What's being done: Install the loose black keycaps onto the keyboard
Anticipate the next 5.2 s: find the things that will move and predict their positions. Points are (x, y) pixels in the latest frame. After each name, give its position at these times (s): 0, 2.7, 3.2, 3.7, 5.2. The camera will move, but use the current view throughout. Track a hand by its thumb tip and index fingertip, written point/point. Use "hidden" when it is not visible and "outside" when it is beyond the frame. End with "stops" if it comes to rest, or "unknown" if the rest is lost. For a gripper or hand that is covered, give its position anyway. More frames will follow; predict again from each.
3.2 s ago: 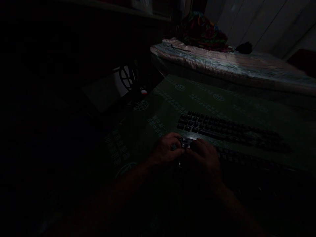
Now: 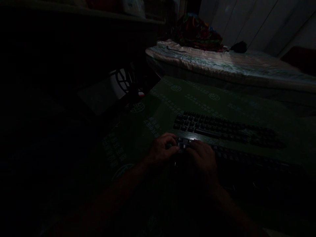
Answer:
right hand: (188, 154)/(184, 153) (183, 145)/(181, 144) (182, 146)/(182, 144) (177, 160)/(174, 157) (147, 203)/(146, 195)

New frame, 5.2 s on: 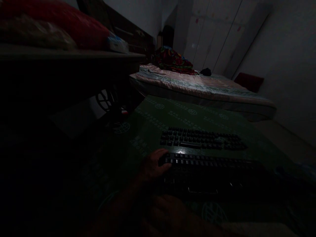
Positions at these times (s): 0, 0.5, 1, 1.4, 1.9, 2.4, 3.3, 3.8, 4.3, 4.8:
black keycap: hidden hidden (171, 134) (178, 139) (177, 160) (176, 161) hidden hidden (173, 161) (173, 161)
right hand: (142, 233)/(140, 225) (177, 128)/(175, 128) (173, 130)/(172, 131) (180, 140)/(177, 139) (180, 164)/(177, 164) (178, 168)/(176, 166) (175, 176)/(172, 171) (173, 174)/(171, 170) (190, 156)/(188, 157) (190, 156)/(188, 159)

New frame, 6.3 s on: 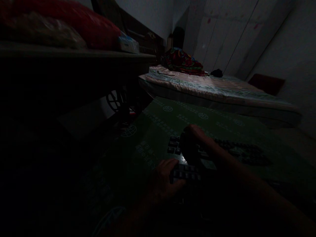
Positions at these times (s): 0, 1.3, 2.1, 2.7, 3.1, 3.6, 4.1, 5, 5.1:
black keycap: (184, 137) (188, 173) stops
left hand: (181, 180)/(180, 163) (183, 179)/(182, 163) (184, 179)/(182, 163) (184, 178)/(183, 164) (184, 178)/(183, 163) (184, 178)/(182, 163) (183, 177)/(182, 162) (187, 178)/(182, 163) (187, 178)/(182, 163)
right hand: (188, 134)/(186, 135) (197, 186)/(190, 180) (198, 190)/(191, 183) (197, 189)/(191, 181) (197, 190)/(191, 182) (189, 193)/(187, 184) (206, 181)/(200, 177) (204, 175)/(200, 175) (204, 175)/(200, 175)

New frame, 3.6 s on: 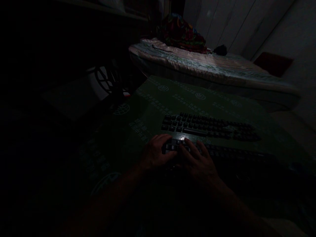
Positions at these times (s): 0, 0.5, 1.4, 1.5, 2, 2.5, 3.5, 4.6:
right hand: (178, 163)/(177, 156) (193, 153)/(188, 150) (193, 149)/(189, 148) (193, 149)/(189, 148) (195, 146)/(191, 144) (187, 114)/(185, 113) unknown

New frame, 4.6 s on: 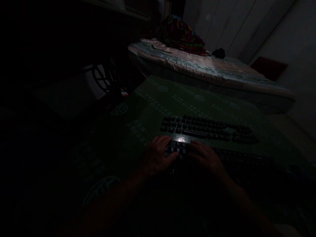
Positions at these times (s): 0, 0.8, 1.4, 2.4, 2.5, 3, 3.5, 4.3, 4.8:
left hand: (176, 152)/(174, 141) (176, 151)/(174, 141) (176, 151)/(174, 141) (175, 151)/(174, 141) (175, 151)/(173, 141) (175, 150)/(171, 140) (174, 149)/(170, 140) (180, 158)/(177, 142) (181, 159)/(180, 144)
right hand: (193, 159)/(186, 156) (190, 160)/(184, 157) (188, 160)/(184, 157) (200, 149)/(198, 149) (200, 148)/(199, 150) (196, 148)/(197, 152) (194, 148)/(196, 152) stops

